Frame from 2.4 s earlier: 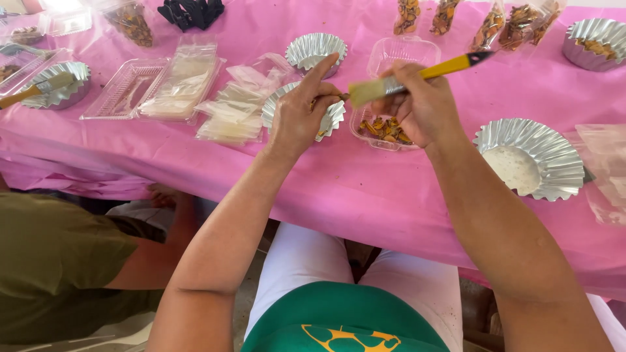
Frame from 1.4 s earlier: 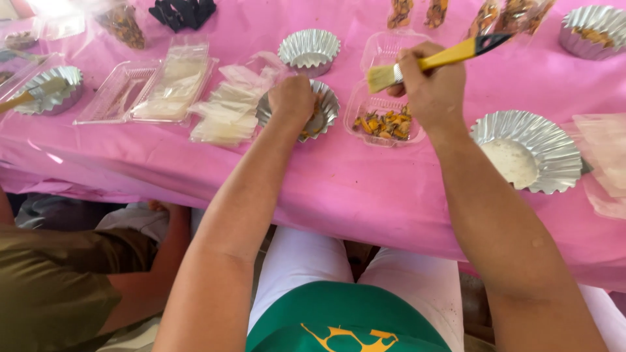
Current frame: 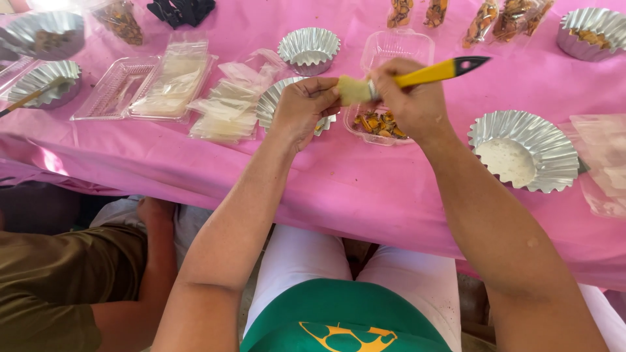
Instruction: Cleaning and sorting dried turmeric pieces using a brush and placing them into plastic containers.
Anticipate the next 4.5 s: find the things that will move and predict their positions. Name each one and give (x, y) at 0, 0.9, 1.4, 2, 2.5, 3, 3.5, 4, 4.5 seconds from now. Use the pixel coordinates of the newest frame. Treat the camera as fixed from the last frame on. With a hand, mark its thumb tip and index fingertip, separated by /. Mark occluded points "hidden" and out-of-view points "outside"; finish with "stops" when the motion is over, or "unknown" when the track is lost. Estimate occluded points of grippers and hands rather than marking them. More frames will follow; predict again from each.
yellow-handled paintbrush: (413, 78) (455, 54) (451, 59) (443, 62) (431, 68) (392, 92) (402, 83) (398, 88) (398, 88)
dried turmeric piece: hidden hidden hidden hidden (290, 95) (325, 95) hidden hidden hidden
left hand: (340, 91)/(343, 83) (365, 91)/(380, 87) (293, 117)/(296, 114) (296, 104)/(300, 98) (297, 104)/(301, 83) (321, 95)/(314, 76) (282, 114)/(303, 85) (286, 120)/(294, 121) (295, 108)/(298, 105)
right hand: (370, 75)/(374, 90) (418, 44)/(421, 62) (414, 50)/(409, 63) (407, 55)/(405, 71) (391, 60)/(391, 76) (355, 93)/(349, 87) (366, 82)/(360, 80) (365, 86)/(364, 84) (365, 86)/(364, 85)

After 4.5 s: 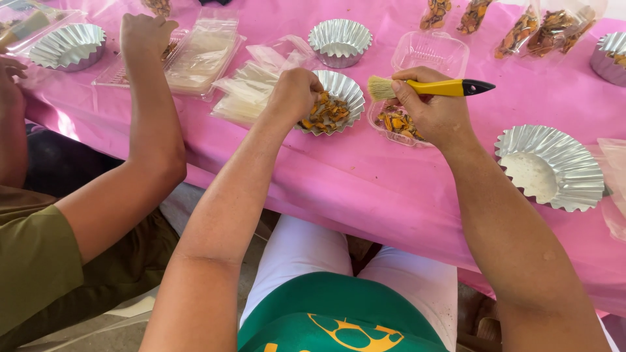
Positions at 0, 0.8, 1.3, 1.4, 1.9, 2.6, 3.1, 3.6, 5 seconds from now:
yellow-handled paintbrush: (429, 88) (424, 95) (452, 77) (453, 77) (446, 82) (443, 82) (443, 82) (442, 82) (458, 73)
left hand: (317, 97)/(321, 95) (358, 93)/(357, 90) (389, 107)/(387, 110) (383, 107)/(385, 113) (304, 112)/(312, 116) (302, 92)/(319, 87) (315, 108)/(316, 107) (308, 100)/(322, 99) (364, 85)/(361, 62)
right hand: (396, 83)/(395, 81) (385, 93)/(379, 87) (427, 70)/(421, 78) (428, 69)/(422, 75) (425, 77)/(420, 87) (418, 75)/(412, 88) (417, 76)/(410, 86) (419, 76)/(413, 85) (428, 61)/(424, 64)

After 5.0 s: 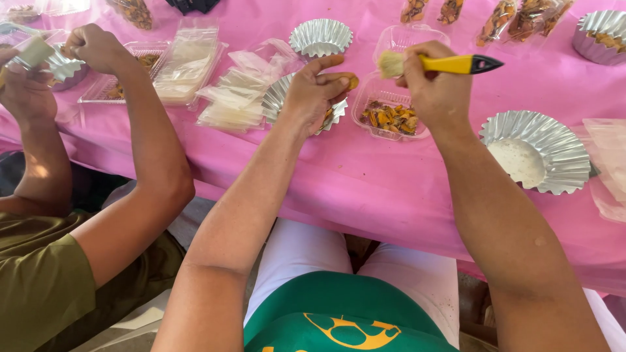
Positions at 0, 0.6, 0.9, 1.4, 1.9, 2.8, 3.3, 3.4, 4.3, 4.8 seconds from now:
yellow-handled paintbrush: (437, 65) (444, 62) (439, 65) (433, 70) (418, 78) (426, 71) (468, 53) (467, 54) (403, 84) (418, 72)
dried turmeric piece: hidden hidden hidden (316, 95) (319, 86) (355, 85) hidden hidden hidden hidden
dried turmeric piece: hidden hidden hidden hidden hidden hidden hidden hidden (346, 99) (349, 77)
left hand: (347, 83)/(342, 61) (304, 90)/(318, 91) (292, 105)/(301, 105) (312, 91)/(316, 91) (315, 85)/(316, 90) (346, 83)/(355, 83) (371, 80)/(371, 85) (341, 82)/(347, 87) (344, 105)/(344, 86) (352, 79)/(346, 61)
right hand: (406, 55)/(403, 59) (420, 52)/(414, 63) (415, 56)/(409, 67) (397, 62)/(392, 70) (380, 74)/(375, 75) (389, 76)/(383, 84) (435, 42)/(428, 50) (434, 44)/(427, 50) (373, 79)/(370, 76) (381, 72)/(376, 75)

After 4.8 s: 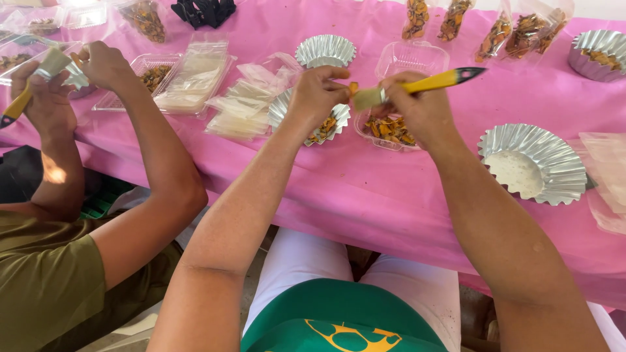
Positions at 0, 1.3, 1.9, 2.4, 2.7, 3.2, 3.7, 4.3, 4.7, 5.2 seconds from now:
yellow-handled paintbrush: (419, 86) (422, 87) (417, 90) (451, 72) (440, 78) (433, 82) (429, 85) (465, 69) (450, 76) (414, 92)
dried turmeric piece: hidden (330, 108) (346, 102) hidden hidden hidden hidden hidden hidden hidden
dried turmeric piece: hidden hidden hidden hidden hidden (312, 104) (355, 100) hidden hidden hidden
left hand: (356, 91)/(350, 74) (329, 108)/(332, 104) (343, 104)/(346, 94) (389, 111)/(385, 105) (305, 120)/(312, 121) (311, 111)/(318, 103) (358, 97)/(348, 79) (377, 104)/(378, 94) (296, 122)/(304, 120) (330, 111)/(333, 110)
right hand: (383, 85)/(378, 88) (384, 85)/(380, 84) (382, 87)/(376, 85) (424, 63)/(417, 69) (418, 69)/(414, 78) (404, 73)/(400, 82) (401, 69)/(397, 66) (437, 52)/(433, 55) (423, 63)/(415, 70) (381, 91)/(376, 96)

